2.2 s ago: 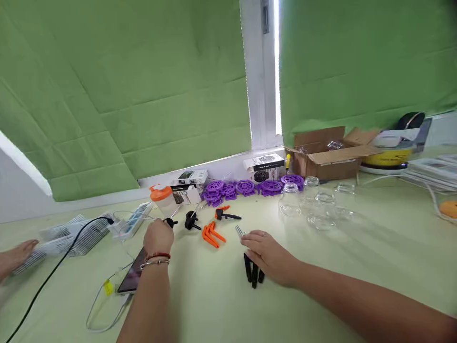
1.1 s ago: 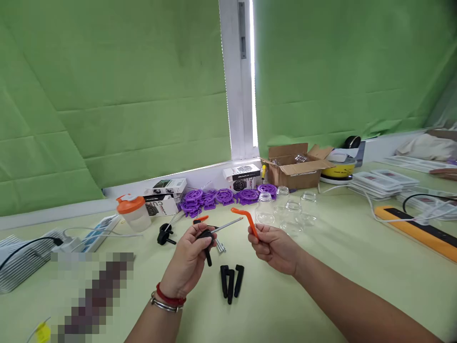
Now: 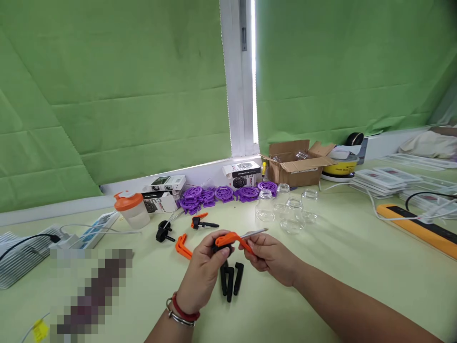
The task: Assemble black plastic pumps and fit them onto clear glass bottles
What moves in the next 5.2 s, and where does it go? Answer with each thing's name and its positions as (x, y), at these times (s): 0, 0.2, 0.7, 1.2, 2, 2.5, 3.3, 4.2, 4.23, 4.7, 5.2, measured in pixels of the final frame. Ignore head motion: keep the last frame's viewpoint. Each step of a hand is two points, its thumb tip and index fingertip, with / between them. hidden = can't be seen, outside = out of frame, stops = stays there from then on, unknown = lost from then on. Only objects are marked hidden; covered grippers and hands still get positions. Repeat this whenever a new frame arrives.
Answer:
black pump head with metal spout: (221, 250) (227, 252) (228, 253) (225, 255) (189, 236) (189, 236) (209, 247) (209, 246) (209, 246) (215, 254) (206, 246)
orange pump lever: (234, 238) (233, 244) (232, 250) (234, 251) (197, 226) (194, 227) (207, 243) (205, 240) (205, 240) (207, 252) (211, 231)
small metal pin: hidden hidden hidden hidden hidden hidden (205, 236) hidden hidden hidden (218, 243)
left hand: (228, 247)/(229, 233) (234, 255)/(233, 237) (237, 266)/(232, 236) (222, 250)/(230, 236) (185, 228)/(187, 224) (181, 226)/(187, 224) (199, 231)/(215, 229) (202, 229)/(212, 227) (202, 228)/(213, 227) (211, 241)/(219, 246) (211, 232)/(210, 244)
right hand: (246, 241)/(244, 247) (245, 241)/(243, 249) (246, 245)/(244, 252) (245, 244)/(241, 252) (222, 250)/(222, 256) (213, 257)/(217, 260) (211, 227)/(206, 233) (218, 244)/(205, 235) (218, 243)/(205, 235) (218, 251)/(213, 248) (231, 247)/(234, 244)

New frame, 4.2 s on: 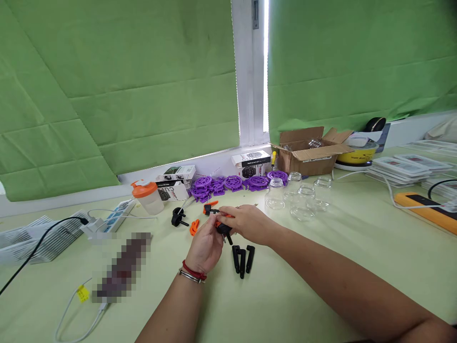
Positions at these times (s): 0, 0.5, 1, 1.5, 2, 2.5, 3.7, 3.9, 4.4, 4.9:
black pump head with metal spout: (223, 229) (230, 235) (220, 229) (220, 225) (230, 228) (230, 229) (234, 225) stops
orange pump lever: (220, 222) (223, 232) (224, 215) (224, 210) (235, 213) (235, 215) (239, 214) (240, 213) (238, 214) (230, 219)
black plastic pump handle: (250, 259) (250, 259) (250, 259) (258, 245) (255, 242) (248, 244) (250, 239) (252, 240) (252, 239) (256, 251)
small metal pin: hidden hidden (231, 226) (232, 234) (234, 242) (233, 242) (241, 241) (242, 241) (241, 237) (241, 234)
left hand: (216, 213)/(226, 212) (225, 224)/(233, 229) (224, 217)/(223, 227) (220, 214)/(223, 221) (229, 218)/(234, 226) (225, 218)/(231, 227) unknown
right hand: (230, 227)/(218, 219) (231, 233)/(226, 231) (243, 230)/(246, 228) (265, 249)/(258, 239) (255, 245)/(250, 241) (247, 249)/(245, 242) (247, 247)/(251, 240) (251, 247)/(254, 240) (251, 247)/(254, 240) (251, 242)/(249, 239)

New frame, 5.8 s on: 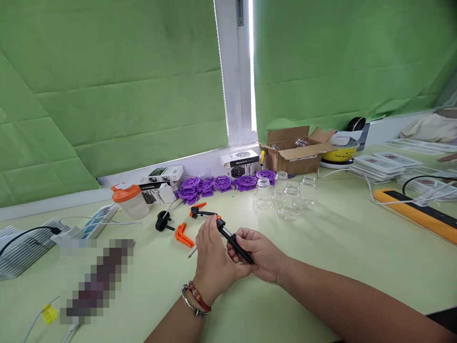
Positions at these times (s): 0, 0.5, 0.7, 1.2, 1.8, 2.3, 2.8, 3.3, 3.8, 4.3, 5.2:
black pump head with metal spout: (220, 225) (221, 224) (215, 224) (189, 219) (196, 225) (200, 229) (203, 231) (204, 233) stops
black plastic pump handle: (241, 252) (240, 250) (234, 247) (203, 231) (209, 236) (211, 240) (214, 241) (214, 243) stops
left hand: (247, 260)/(219, 216) (247, 257)/(224, 216) (238, 251)/(214, 212) (213, 234)/(189, 207) (216, 238)/(196, 213) (219, 244)/(203, 220) (221, 247)/(206, 224) (223, 250)/(207, 225) (221, 252)/(209, 227) (223, 257)/(210, 230) (222, 254)/(209, 230)
right hand: (236, 236)/(238, 242) (236, 236)/(238, 241) (236, 231)/(232, 236) (228, 229)/(221, 228) (222, 230)/(217, 233) (224, 224)/(223, 227) (215, 235)/(218, 237) (219, 238)/(210, 245) (219, 240)/(209, 243) (221, 239)/(214, 244) (220, 241)/(210, 244)

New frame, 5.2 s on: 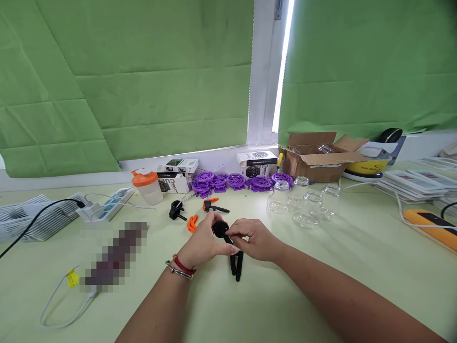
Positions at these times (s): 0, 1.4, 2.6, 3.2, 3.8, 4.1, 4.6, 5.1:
black pump head with metal spout: (220, 229) (225, 233) (213, 219) (215, 220) (215, 220) (216, 220) (216, 220) (214, 216)
black plastic pump handle: (229, 241) (230, 243) (225, 233) stops
left hand: (236, 250)/(224, 224) (234, 251)/(228, 229) (233, 240)/(217, 213) (234, 242)/(219, 214) (235, 243)/(220, 216) (236, 243)/(221, 215) (235, 242)/(220, 215) (234, 240)/(218, 212)
right hand: (234, 237)/(225, 239) (234, 242)/(231, 244) (237, 239)/(230, 231) (240, 237)/(231, 229) (242, 240)/(230, 231) (241, 238)/(231, 228) (241, 238)/(230, 229) (231, 228)/(236, 245)

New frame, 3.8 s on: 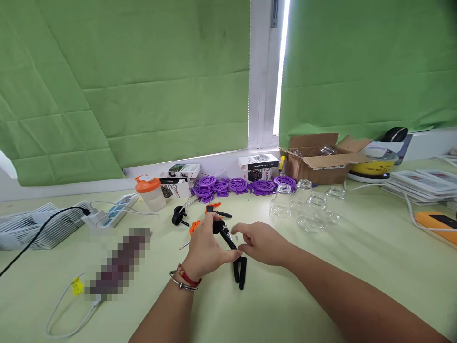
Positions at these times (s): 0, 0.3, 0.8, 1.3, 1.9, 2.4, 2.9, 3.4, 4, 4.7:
black pump head with metal spout: (218, 227) (219, 227) (218, 227) (216, 223) (214, 213) (229, 199) (227, 207) stops
orange pump lever: hidden hidden hidden hidden (213, 224) (237, 192) (230, 201) stops
black plastic pump handle: (230, 242) (231, 243) (231, 243) (231, 241) (231, 233) (243, 206) (242, 211) stops
black pump head with metal spout: (178, 216) (178, 216) (178, 216) (178, 216) (178, 216) (178, 216) (178, 216) (178, 219) (199, 214) (175, 213)
left hand: (238, 250)/(223, 222) (239, 250)/(224, 222) (238, 249)/(223, 222) (238, 247)/(220, 218) (242, 252)/(212, 205) (193, 213)/(176, 205) (178, 222)/(170, 212) (180, 224)/(179, 217) (198, 216)/(200, 212) (171, 209)/(173, 208)
right hand: (246, 246)/(233, 237) (245, 244)/(234, 234) (245, 245)/(233, 235) (234, 234)/(239, 252) (229, 238)/(238, 253) (249, 210)/(250, 216) (245, 213)/(244, 212) (240, 235)/(234, 237) (235, 242)/(235, 246) (207, 242)/(209, 243)

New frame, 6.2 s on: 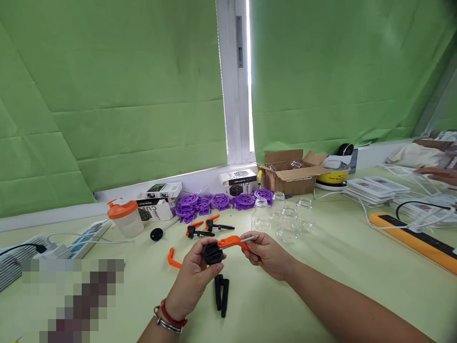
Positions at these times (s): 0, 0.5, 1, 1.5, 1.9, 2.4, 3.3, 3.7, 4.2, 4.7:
black pump head with metal spout: (212, 253) (221, 260) (220, 261) (221, 263) (192, 239) (185, 241) (192, 241) (213, 256) (213, 258) (202, 246)
orange pump lever: (233, 241) (228, 254) (226, 260) (228, 257) (199, 230) (194, 230) (198, 235) (215, 249) (211, 253) (213, 237)
small metal pin: (212, 254) (212, 254) (212, 254) (212, 254) (212, 254) (210, 252) (205, 247) (213, 243) hidden hidden
left hand: (223, 263)/(217, 242) (230, 272)/(228, 245) (227, 274)/(225, 242) (229, 273)/(231, 249) (198, 243)/(191, 224) (195, 241)/(189, 225) (201, 245)/(197, 228) (224, 261)/(226, 241) (223, 262)/(227, 250) (206, 244)/(203, 228)
right hand: (244, 241)/(242, 242) (239, 253)/(238, 255) (238, 254)/(235, 256) (239, 250)/(239, 255) (230, 247)/(225, 248) (210, 267)/(213, 270) (206, 248)/(201, 247) (215, 239)/(214, 234) (215, 245)/(211, 247) (221, 234)/(212, 233)

